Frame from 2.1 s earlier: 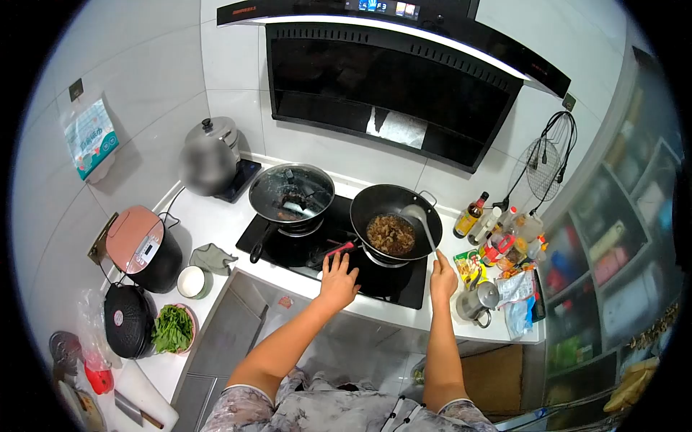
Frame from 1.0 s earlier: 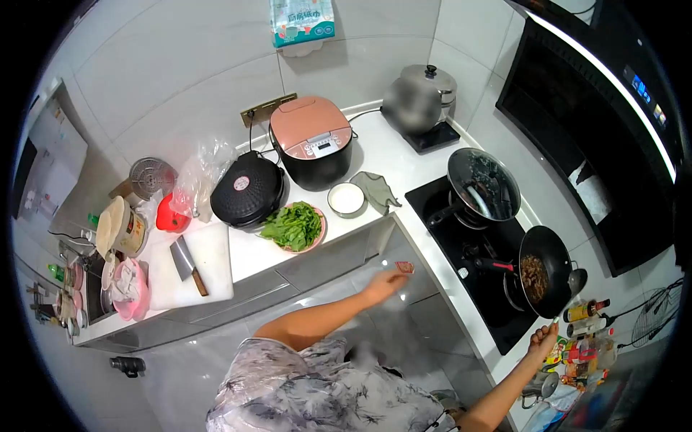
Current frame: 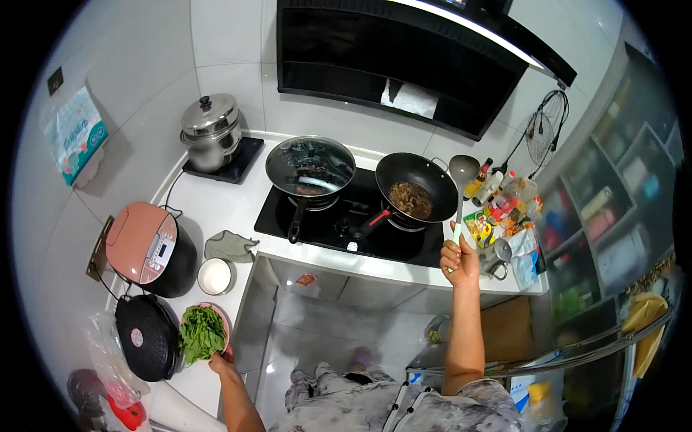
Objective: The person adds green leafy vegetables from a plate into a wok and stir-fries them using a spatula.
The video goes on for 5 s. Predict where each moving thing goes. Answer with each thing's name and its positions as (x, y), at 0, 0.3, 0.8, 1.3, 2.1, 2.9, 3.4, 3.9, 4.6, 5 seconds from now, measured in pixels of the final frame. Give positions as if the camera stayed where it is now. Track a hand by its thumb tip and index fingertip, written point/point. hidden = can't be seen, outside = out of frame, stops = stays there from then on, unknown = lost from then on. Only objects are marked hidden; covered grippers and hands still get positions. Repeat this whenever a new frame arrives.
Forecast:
pink plate: (206, 332) (207, 331) (218, 322) (265, 262) (344, 184) (373, 167) (380, 165) (394, 164) (403, 160) (403, 160)
green leafy vegetables: (201, 333) (202, 332) (209, 321) (252, 262) (330, 182) (359, 167) (364, 164) (381, 162) (391, 158) (389, 151)
metal spatula with mint-green handle: (460, 203) (467, 203) (440, 207) (440, 202) (445, 204) (451, 202) (444, 205) (433, 212) stops
left hand: (213, 349)/(217, 347) (213, 349)/(217, 343) (220, 350)/(221, 344) (253, 305)/(254, 300) (317, 212)/(316, 209) (345, 190)/(346, 190) (351, 186)/(353, 185) (370, 177)/(370, 179) (383, 166)/(380, 171) (393, 166)/(389, 167)
right hand: (464, 234)/(454, 223) (472, 232)/(464, 222) (456, 226)/(457, 220) (458, 219)/(458, 213) (461, 224)/(463, 219) (463, 225)/(466, 219) (458, 226)/(460, 221) (447, 229)/(449, 224) (468, 196)/(474, 184) (415, 175)/(412, 146)

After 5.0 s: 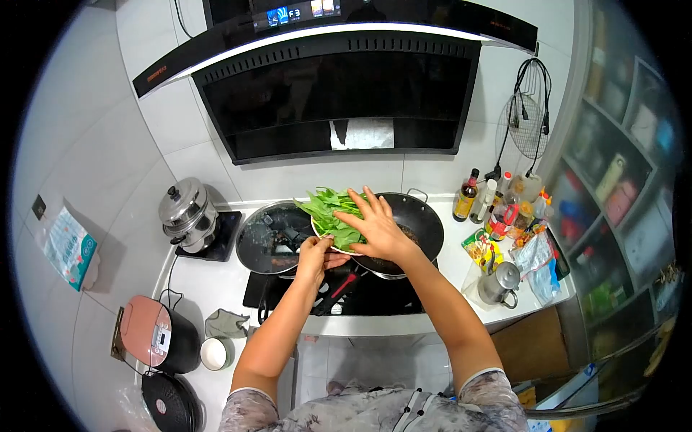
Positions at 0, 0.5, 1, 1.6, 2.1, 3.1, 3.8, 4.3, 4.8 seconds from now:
pink plate: (342, 227) (361, 222) (359, 219) (365, 220) (350, 212) (346, 213) (269, 293) (214, 400) (216, 409)
green leafy vegetables: (333, 215) (350, 206) (390, 234) stops
left hand: (331, 238)/(332, 237) (346, 228)/(341, 230) (342, 228)/(335, 229) (350, 235)/(343, 233) (338, 231)/(330, 226) (334, 234)/(327, 232) (268, 316)/(272, 304) (235, 416)/(230, 413) (233, 419)/(231, 417)
right hand: (354, 244)/(340, 214) (360, 236)/(350, 218) (395, 230)/(388, 217) (356, 214)/(354, 209) (376, 228)/(375, 224) (407, 222)/(405, 216) (439, 261)/(448, 267) (421, 252)/(429, 262) (432, 253)/(437, 258)

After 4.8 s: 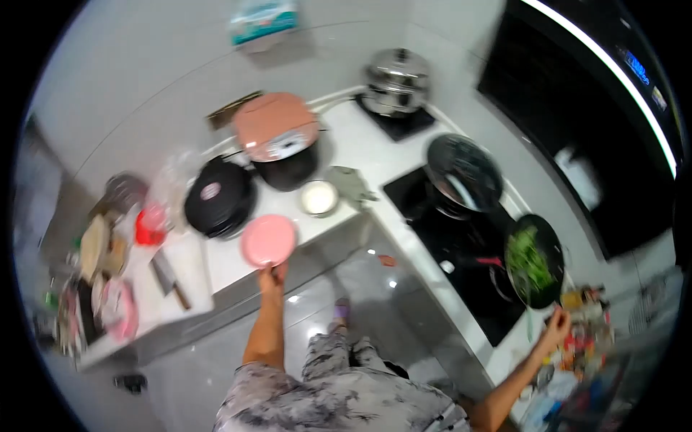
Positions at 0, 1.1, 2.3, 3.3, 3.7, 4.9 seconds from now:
metal spatula with mint-green handle: (529, 308) (555, 291) (540, 277) (533, 261) (545, 278) (544, 278)
left hand: (272, 262)/(270, 257) (490, 276)/(502, 251) (481, 269)/(498, 254) stops
right hand: (560, 309)/(556, 315) (549, 315)/(554, 309) (542, 287)/(542, 282) (536, 277)/(540, 274) (545, 293)/(548, 288) (542, 298)/(545, 291)

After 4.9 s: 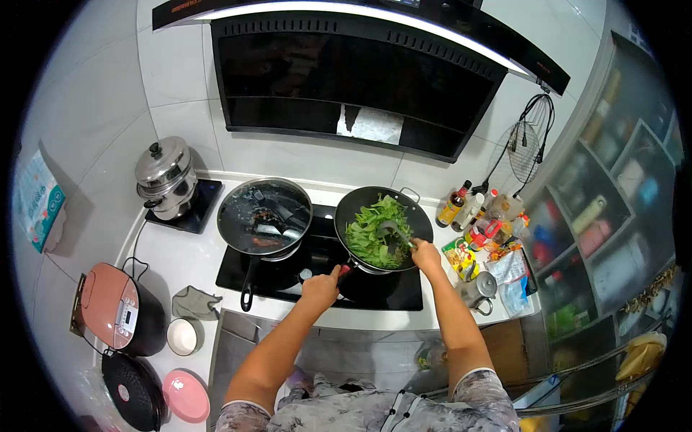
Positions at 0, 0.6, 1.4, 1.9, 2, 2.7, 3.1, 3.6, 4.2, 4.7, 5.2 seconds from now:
metal spatula with mint-green handle: (401, 235) (403, 236) (376, 235) (409, 223) (397, 230) (399, 222) (377, 226) (422, 258) (400, 242) (379, 248) (399, 216)
right hand: (414, 252)/(412, 244) (417, 247)/(414, 237) (390, 249)/(389, 242) (414, 238)/(415, 233) (408, 242)/(406, 237) (410, 235)/(409, 229) (389, 236)/(388, 228) (443, 270)/(438, 262) (409, 244)/(409, 243) (393, 259)/(389, 257) (405, 229)/(405, 227)

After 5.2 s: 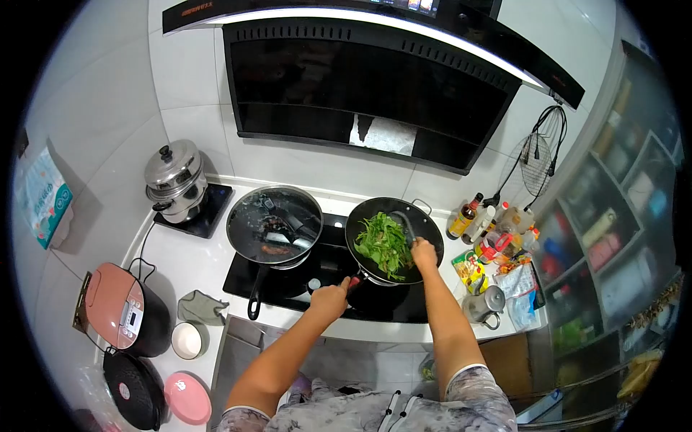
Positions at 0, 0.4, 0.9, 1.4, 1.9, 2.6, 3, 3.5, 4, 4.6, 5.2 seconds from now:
green leafy vegetables: (383, 243) (389, 259) (383, 249) (381, 248) (394, 256) (385, 245) (386, 249) (378, 250) (375, 244) (381, 255) (379, 249)
metal spatula with mint-green handle: (410, 229) (414, 255) (408, 255) (390, 233) (439, 261) (407, 230) (425, 250) (422, 266) (410, 226) (408, 267) (386, 230)
right hand: (416, 242)/(415, 239) (434, 266)/(431, 260) (422, 271)/(420, 263) (401, 243)/(402, 240) (460, 276)/(456, 267) (418, 243)/(419, 236) (436, 258)/(437, 253) (438, 274)/(435, 268) (418, 239)/(419, 236) (428, 274)/(425, 269) (397, 241)/(398, 235)

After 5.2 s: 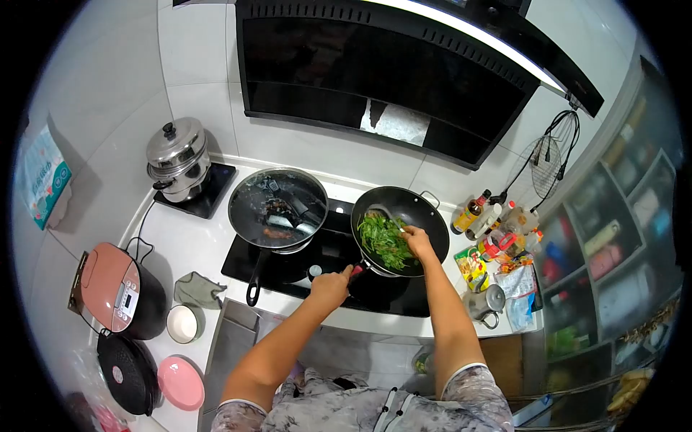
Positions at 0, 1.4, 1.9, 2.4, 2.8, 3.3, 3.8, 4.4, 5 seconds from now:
green leafy vegetables: (384, 239) (388, 245) (392, 241) (391, 243) (392, 235) (396, 246) (389, 238) stops
metal spatula with mint-green handle: (393, 220) (412, 246) (426, 224) (412, 259) (425, 219) (414, 247) (421, 246) (430, 234) (419, 257)
right hand: (403, 233)/(405, 226) (434, 257)/(429, 253) (435, 239)/(436, 235) (437, 272)/(432, 269) (432, 235)/(433, 232) (438, 262)/(435, 252) (439, 259)/(437, 251) (444, 242)/(443, 240) (436, 266)/(434, 260)

